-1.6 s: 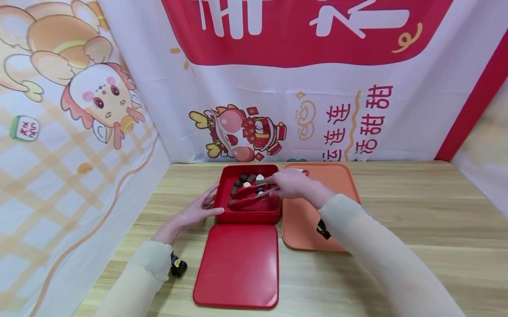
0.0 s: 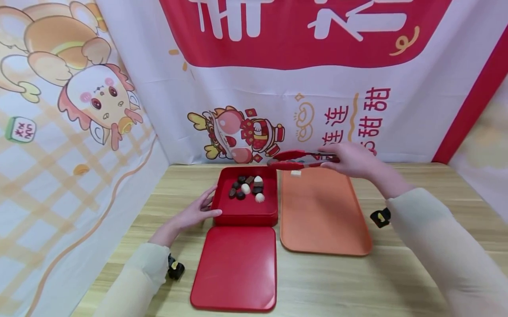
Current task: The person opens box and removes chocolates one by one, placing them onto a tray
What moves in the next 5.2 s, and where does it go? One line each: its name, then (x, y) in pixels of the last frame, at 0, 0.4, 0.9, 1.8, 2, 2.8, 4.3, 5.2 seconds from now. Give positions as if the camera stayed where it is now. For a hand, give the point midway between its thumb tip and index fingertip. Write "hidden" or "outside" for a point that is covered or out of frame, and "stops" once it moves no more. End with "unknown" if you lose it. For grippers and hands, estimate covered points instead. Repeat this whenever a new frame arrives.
red tongs: (313, 160) (332, 157) (345, 161) (352, 170) (349, 170) (348, 172) (337, 162) (295, 174)
round brown chocolate: (271, 162) (290, 158) (303, 162) (314, 171) stops
right hand: (314, 160) (334, 158) (347, 163) (349, 170) (347, 171) (346, 175) (336, 165) (294, 173)

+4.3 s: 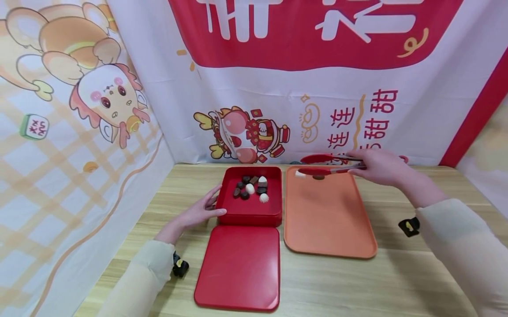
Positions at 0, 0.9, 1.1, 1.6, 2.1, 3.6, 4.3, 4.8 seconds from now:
red tongs: (343, 164) (300, 174) (285, 179) (272, 188) (270, 190) (270, 192) (277, 184) (306, 171)
dark round chocolate: (245, 195) (245, 195) (245, 195) (245, 195) (245, 195) (242, 201) (246, 189) (269, 171)
right hand: (341, 166) (299, 174) (290, 179) (276, 188) (272, 189) (274, 192) (283, 184) (310, 170)

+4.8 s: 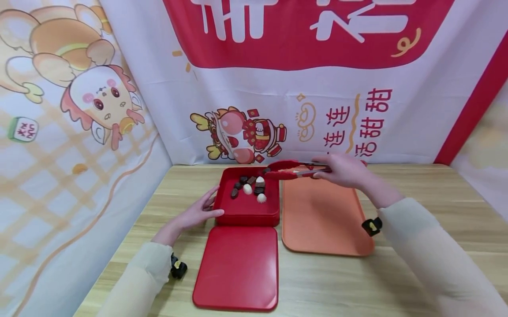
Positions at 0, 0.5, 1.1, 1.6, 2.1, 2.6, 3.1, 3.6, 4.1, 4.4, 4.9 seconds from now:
red tongs: (303, 170) (331, 168) (357, 171) (373, 169) (375, 173) (370, 176) (369, 177) (369, 177) (371, 170) (359, 169) (335, 169)
dark round chocolate: (267, 171) (291, 168) (313, 170) (330, 164) (336, 170) (334, 175) stops
right hand: (307, 169) (335, 171) (358, 173) (375, 172) (375, 177) (371, 180) (369, 181) (370, 181) (368, 174) (356, 170) (335, 172)

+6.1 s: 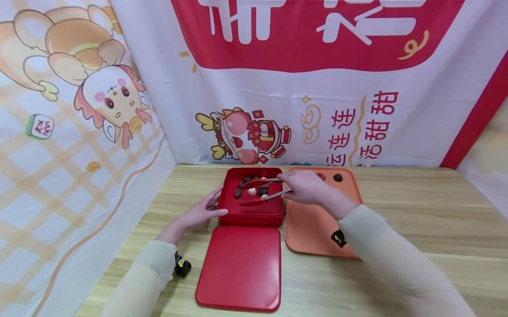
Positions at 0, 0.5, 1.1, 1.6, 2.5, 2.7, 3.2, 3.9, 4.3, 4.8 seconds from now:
red tongs: (272, 188) (264, 190) (267, 193) (264, 193) (268, 186) (273, 181) (296, 175) (335, 172) (342, 180) (340, 186)
oval brown chocolate: (238, 193) (238, 193) (238, 193) (237, 199) (238, 192) (242, 186) (259, 176) (295, 168) (302, 177) (305, 185)
right hand: (276, 187) (266, 187) (269, 191) (267, 193) (274, 186) (279, 183) (302, 177) (340, 176) (345, 182) (343, 189)

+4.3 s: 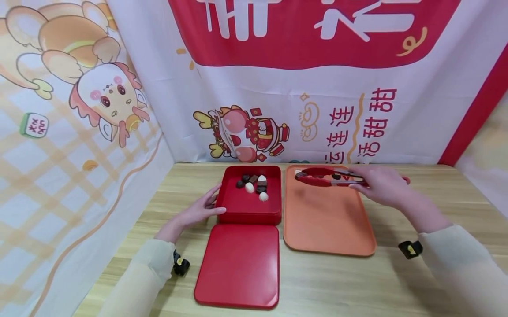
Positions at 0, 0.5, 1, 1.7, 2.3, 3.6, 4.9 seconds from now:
red tongs: (340, 178) (338, 184) (336, 187) (342, 178) (315, 168) (276, 184) (270, 187)
oval brown chocolate: (300, 175) (303, 183) (300, 187) stops
right hand: (343, 180) (341, 187) (338, 189) (343, 180) (317, 171) (278, 184) (273, 190)

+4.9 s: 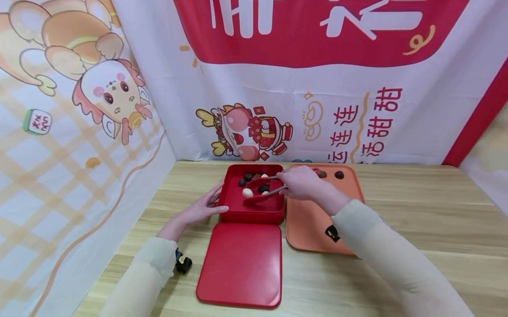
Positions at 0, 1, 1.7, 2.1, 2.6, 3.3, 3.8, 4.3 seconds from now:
red tongs: (273, 186) (271, 191) (278, 177) (299, 173) (327, 177) (356, 182) (364, 181) (364, 187)
oval white chocolate: (248, 193) (244, 198) (244, 182) (261, 173) (282, 175) (312, 177) (321, 176) (325, 185)
right hand: (276, 189) (275, 191) (282, 178) (303, 174) (327, 180) (357, 187) (364, 185) (365, 192)

